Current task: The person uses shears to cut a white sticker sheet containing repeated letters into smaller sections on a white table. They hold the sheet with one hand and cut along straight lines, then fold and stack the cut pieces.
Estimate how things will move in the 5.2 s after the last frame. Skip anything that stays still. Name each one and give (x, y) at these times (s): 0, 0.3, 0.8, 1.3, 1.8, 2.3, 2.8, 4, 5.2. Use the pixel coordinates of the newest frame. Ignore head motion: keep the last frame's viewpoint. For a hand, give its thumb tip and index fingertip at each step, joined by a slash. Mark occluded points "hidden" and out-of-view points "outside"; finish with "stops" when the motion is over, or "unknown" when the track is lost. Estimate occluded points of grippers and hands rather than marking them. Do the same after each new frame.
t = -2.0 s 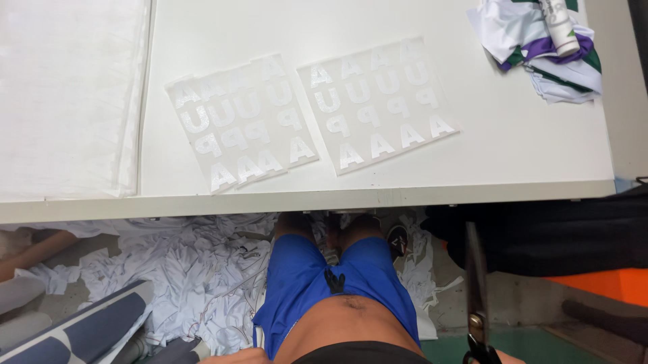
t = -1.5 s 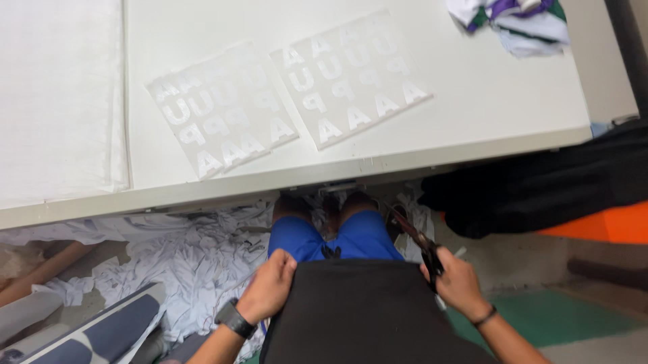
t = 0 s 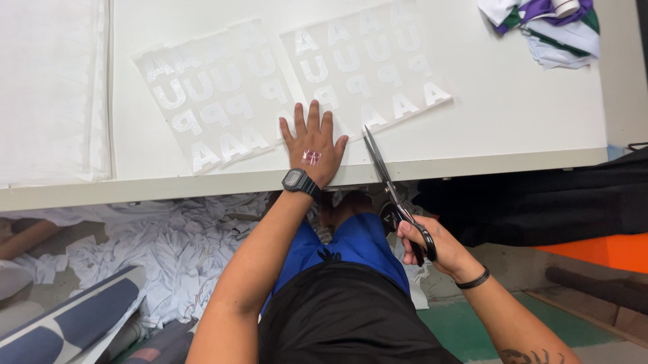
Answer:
black-handled shears: (392, 192) (384, 188) (382, 189) (383, 190) (378, 181) (371, 151) (369, 134) (362, 120) (413, 150)
white letter sticker sheet: (366, 69) (366, 69) (366, 69) (371, 72) (371, 74) (368, 75) (360, 68) (388, 71) (388, 71)
single AUPA letter strip: hidden hidden hidden hidden hidden hidden hidden (310, 48) (319, 82)
left hand: (344, 139)/(327, 112) (343, 138)/(326, 113) (344, 138)/(329, 114) (347, 141)/(351, 135) (347, 140)/(353, 136) (345, 140)/(352, 133) (350, 118)/(338, 99) (342, 91)/(317, 50) (329, 76)/(305, 31)
right hand: (404, 222)/(402, 237) (391, 216)/(396, 232) (385, 217)/(394, 235) (391, 218)/(394, 236) (385, 203)/(390, 223) (375, 169)/(382, 190) (374, 148)/(384, 171) (362, 138)/(375, 160) (426, 191)/(410, 197)

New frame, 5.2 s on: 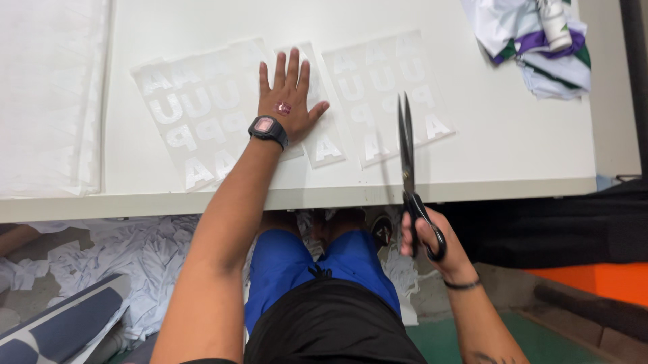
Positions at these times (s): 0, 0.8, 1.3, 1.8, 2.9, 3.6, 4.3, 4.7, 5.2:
black-handled shears: (409, 180) (408, 222) (404, 216) (403, 217) (391, 194) (389, 165) (382, 127) (376, 98) (415, 168)
single AUPA letter strip: (318, 106) (307, 98) stops
left hand: (329, 101)/(307, 56) (373, 157)/(354, 122) (372, 159)/(356, 119) (370, 160)/(355, 120) (372, 141)/(353, 107) (373, 142)/(354, 107) (373, 143)/(355, 106) (371, 142)/(354, 106) (364, 135)/(345, 96)
right hand: (421, 223)/(405, 226) (421, 256)/(418, 270) (410, 248)/(411, 264) (409, 248)/(413, 265) (395, 218)/(400, 241) (391, 187)/(394, 208) (383, 144)/(388, 169) (374, 105)/(379, 133) (430, 203)/(408, 211)

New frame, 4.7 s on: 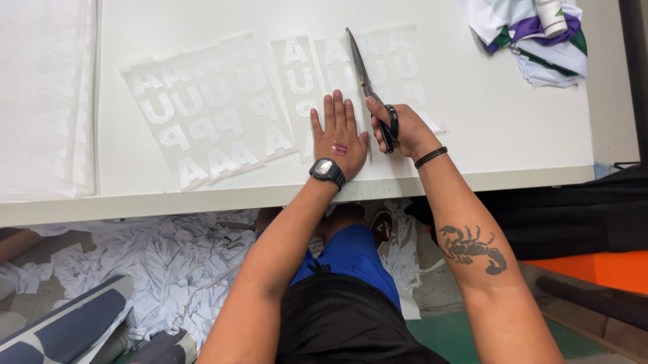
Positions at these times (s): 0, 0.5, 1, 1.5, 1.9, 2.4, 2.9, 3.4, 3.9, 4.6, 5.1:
black-handled shears: (367, 89) (408, 158) (440, 237) (435, 203) (457, 190) (515, 166) (474, 122) (419, 203) (407, 216) (404, 202) (402, 202)
left hand: (365, 134)/(346, 98) (357, 127)/(337, 89) outside (470, 329)/(489, 330) (478, 317)/(497, 315) (535, 349)/(565, 318) (380, 74)/(377, 86) (362, 140)/(358, 106) (373, 137)/(360, 101) (373, 139)/(361, 104) (375, 113)/(363, 80)
right hand: (364, 95)/(371, 124) (424, 193)/(403, 202) (420, 276)/(411, 262) (422, 254)/(408, 238) (442, 241)/(424, 223) (476, 215)/(466, 194) (457, 165)/(441, 161) (429, 247)/(419, 250) (414, 250)/(412, 263) (405, 234)/(408, 250) (401, 234)/(405, 249)

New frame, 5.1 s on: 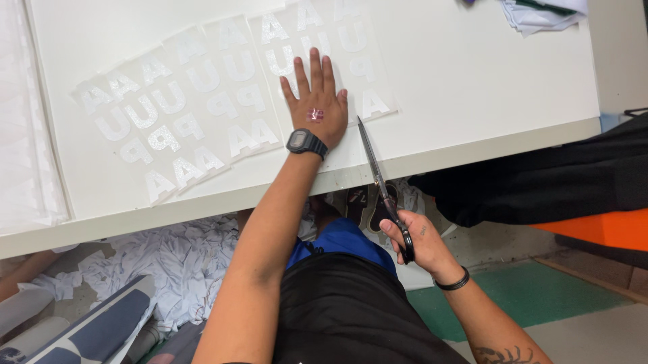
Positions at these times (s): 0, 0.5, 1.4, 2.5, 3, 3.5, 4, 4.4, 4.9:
black-handled shears: (381, 186) (379, 181) (365, 142) (352, 90) (346, 52) (390, 34) (447, 46) (443, 69) (417, 188)
left hand: (342, 92)/(325, 58) (342, 94)/(325, 60) (342, 93)/(325, 60) (342, 94)/(324, 60) (342, 94)/(325, 59) (347, 92)/(325, 58) (292, 103)/(281, 81) (365, 102)/(355, 78) (374, 104)/(364, 63)
right hand: (381, 220)/(389, 235) (378, 212)/(389, 231) (362, 168)/(371, 191) (349, 107)/(361, 133) (337, 56)/(350, 89) (378, 81)/(392, 93) (425, 92)/(454, 102) (432, 94)/(443, 112) (425, 225)/(428, 237)

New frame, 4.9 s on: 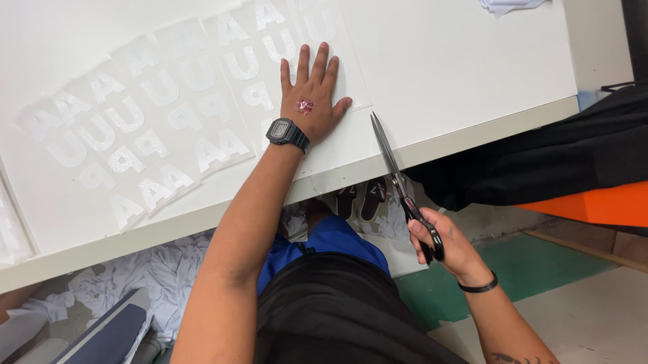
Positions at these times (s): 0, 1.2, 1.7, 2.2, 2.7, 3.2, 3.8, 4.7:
black-handled shears: (399, 184) (385, 169) (382, 161) (376, 144) (370, 126) (365, 106) (359, 84) (349, 39)
right hand: (410, 222)/(414, 233) (386, 205)/(397, 218) (383, 191)/(391, 206) (378, 171)/(385, 188) (372, 152)/(380, 169) (366, 130)/(376, 150) (360, 107)/(368, 128) (346, 51)/(358, 79)

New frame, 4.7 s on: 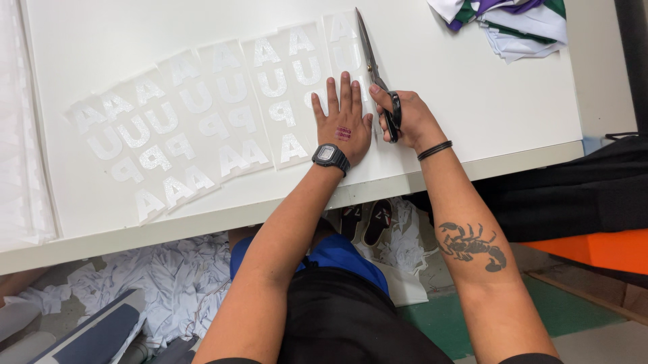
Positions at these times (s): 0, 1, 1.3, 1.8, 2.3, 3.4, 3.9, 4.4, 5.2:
black-handled shears: (374, 74) (497, 99) (485, 102) (464, 88) (463, 87) stops
single AUPA letter strip: (237, 104) (237, 104) (237, 104) (237, 104) (237, 104) (237, 104) (237, 104) (237, 104) (224, 101)
bunch of letter strips: (141, 145) (141, 145) (141, 145) (141, 145) (141, 145) (149, 141) (146, 101) (170, 136) (183, 145)
thin translucent offcut: hidden (395, 103) (336, 228) (194, 262) hidden hidden hidden hidden hidden
left hand: (368, 116)/(354, 81) (405, 152)/(405, 154) (330, 270)/(339, 261) (172, 265)/(172, 265) (54, 114)/(22, 85) (80, 104)/(75, 87) (56, 77)/(54, 60) (101, 81)/(98, 68) (116, 112)/(116, 101)
right hand: (369, 83)/(377, 108) (487, 136)/(468, 140) (464, 138)/(460, 144) (443, 130)/(471, 139) (444, 120)/(475, 95) (199, 221)/(182, 199) (188, 140)/(191, 108) (199, 174)/(199, 135) (224, 185)/(225, 156)

